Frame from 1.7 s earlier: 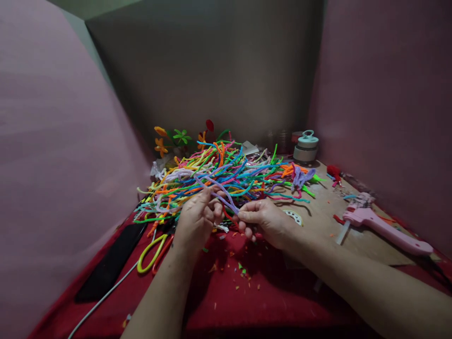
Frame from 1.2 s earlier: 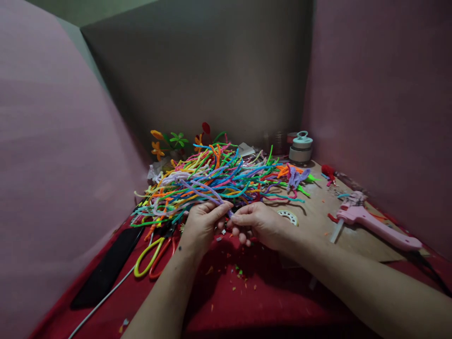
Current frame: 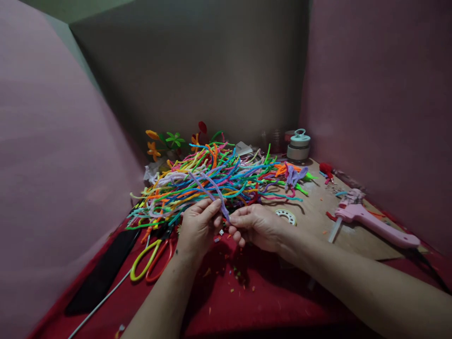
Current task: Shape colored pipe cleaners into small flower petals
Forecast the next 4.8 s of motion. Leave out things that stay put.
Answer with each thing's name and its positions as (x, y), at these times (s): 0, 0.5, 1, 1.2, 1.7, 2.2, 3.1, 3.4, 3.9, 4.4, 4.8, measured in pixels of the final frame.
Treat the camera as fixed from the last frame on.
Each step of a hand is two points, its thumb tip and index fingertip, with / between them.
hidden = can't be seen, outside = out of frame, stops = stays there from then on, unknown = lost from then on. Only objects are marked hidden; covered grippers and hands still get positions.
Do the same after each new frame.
lavender pipe cleaner: (222, 204) (221, 203) (222, 204) (225, 205) (225, 205) (228, 204) (229, 208) (221, 206) (223, 207) (225, 217) (220, 226)
left hand: (222, 200)/(224, 205) (228, 206)/(224, 211) (228, 204)/(225, 207) (232, 207)/(229, 210) (229, 204)/(226, 207) (230, 205)/(229, 208) (226, 209)/(230, 205) (226, 213)/(231, 207) (227, 213)/(233, 207) (227, 221)/(231, 222) (226, 220)/(220, 228)
right hand: (229, 223)/(231, 225) (227, 220)/(230, 223) (229, 213)/(228, 220) (228, 216)/(230, 219) (228, 217)/(230, 220) (231, 217)/(233, 220) (232, 215)/(235, 220) (230, 218)/(233, 225) (233, 218)/(234, 225) (234, 219)/(233, 226) (234, 225)/(231, 231)

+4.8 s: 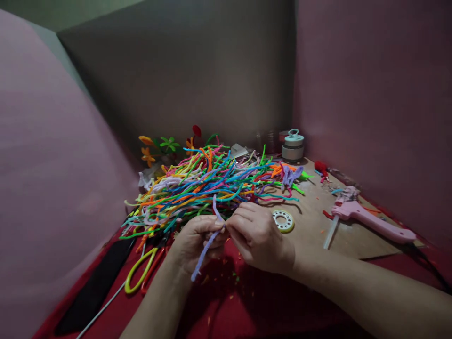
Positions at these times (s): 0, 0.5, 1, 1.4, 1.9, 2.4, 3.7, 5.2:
lavender pipe cleaner: (216, 231) (220, 223) (220, 215) (224, 213) (226, 216) (228, 234) (230, 235) (228, 230)
left hand: (223, 224)/(216, 233) (221, 222)/(223, 222) (220, 216)/(217, 225) (221, 216)/(224, 217) (222, 219)/(223, 228) (223, 225)/(220, 238) (223, 218)/(224, 224) (223, 217)/(226, 225)
right hand: (231, 229)/(228, 236) (226, 221)/(226, 229) (224, 224)/(225, 231) (225, 219)/(230, 228) (224, 223)/(222, 225) (223, 228)/(228, 230) (223, 235)/(229, 239) (228, 236)/(231, 244)

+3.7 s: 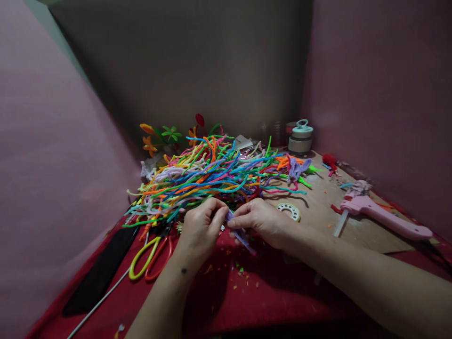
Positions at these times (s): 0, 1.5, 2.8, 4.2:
lavender pipe cleaner: (234, 226) (231, 221) (245, 195) (240, 204)
left hand: (227, 209)/(227, 215) (227, 208)/(230, 217) (241, 218)/(250, 214) (238, 219)/(243, 222)
right hand: (227, 226)/(233, 231) (232, 228)/(236, 236) (244, 198)/(243, 197) (243, 211)/(245, 217)

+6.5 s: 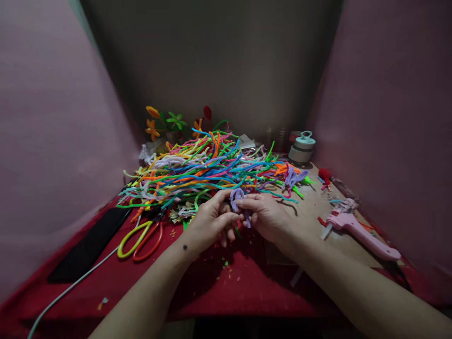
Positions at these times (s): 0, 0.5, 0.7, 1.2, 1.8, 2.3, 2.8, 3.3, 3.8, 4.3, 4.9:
left hand: (240, 216)/(239, 197) (237, 219)/(243, 197) (239, 220)/(242, 205) (241, 206)/(235, 205) (240, 207)/(237, 210) (238, 210)/(236, 212) (231, 201)/(231, 207) (234, 207)/(232, 208) (235, 207)/(230, 210) (236, 207)/(231, 208) (237, 210)/(243, 211)
right hand: (237, 204)/(238, 208) (236, 207)/(237, 209) (235, 204)/(237, 207) (236, 202)/(238, 208) (238, 196)/(240, 203) (238, 195)/(240, 203) (233, 213)/(235, 212) (239, 198)/(242, 202) (238, 203)/(238, 206) (235, 205)/(235, 209) (232, 207)/(238, 211)

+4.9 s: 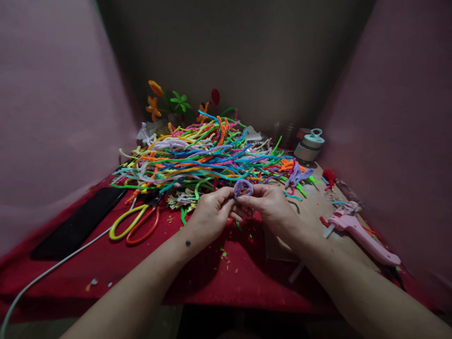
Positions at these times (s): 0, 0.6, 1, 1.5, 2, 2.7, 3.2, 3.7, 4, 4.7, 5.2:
lavender pipe cleaner: (243, 189) (248, 189) (246, 192) (244, 193) (244, 196) (241, 186) (238, 190) (236, 197) (236, 204) (234, 197) (234, 197)
left hand: (242, 202)/(247, 203) (242, 200)/(245, 202) (241, 201)/(239, 204) (237, 200)/(234, 205) (232, 191)/(228, 189) (240, 195)/(233, 190) (239, 195)/(234, 199) (238, 197)/(237, 196) (236, 200)/(234, 207) (241, 200)/(240, 204) (240, 202)/(238, 204)
right hand: (237, 198)/(241, 203) (241, 194)/(243, 198) (239, 196)/(242, 199) (241, 194)/(243, 198) (246, 185)/(247, 195) (239, 194)/(240, 201) (236, 200)/(239, 207) (233, 209)/(238, 217) (232, 214)/(234, 218) (233, 212)/(241, 219) (235, 211)/(240, 216)

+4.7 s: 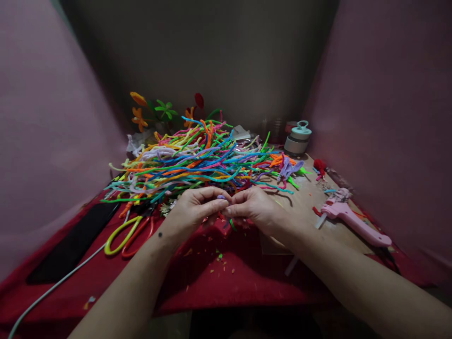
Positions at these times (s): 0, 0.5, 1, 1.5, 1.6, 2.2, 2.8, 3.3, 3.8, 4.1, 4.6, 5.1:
lavender pipe cleaner: (222, 199) (222, 198) (229, 203) (232, 189) (231, 190) (229, 191) (231, 196) (230, 195) (229, 196) stops
left hand: (228, 201)/(229, 204) (228, 203)/(227, 205) (227, 198)/(228, 199) (233, 204)/(226, 208) (231, 203)/(225, 208) (229, 196)/(224, 201) (230, 200)/(225, 207) (229, 202)/(225, 206) (223, 203)/(222, 207) (225, 200)/(222, 202) (229, 197)/(229, 194) (230, 200)/(230, 196)
right hand: (222, 213)/(231, 219) (224, 213)/(230, 217) (225, 212)/(235, 215) (229, 193)/(233, 200) (232, 188)/(233, 198) (228, 200)/(232, 204) (229, 206)/(231, 203) (229, 205)/(232, 205) (228, 205)/(229, 206) (227, 207)/(227, 204) (227, 209)/(227, 210) (227, 210)/(235, 215)

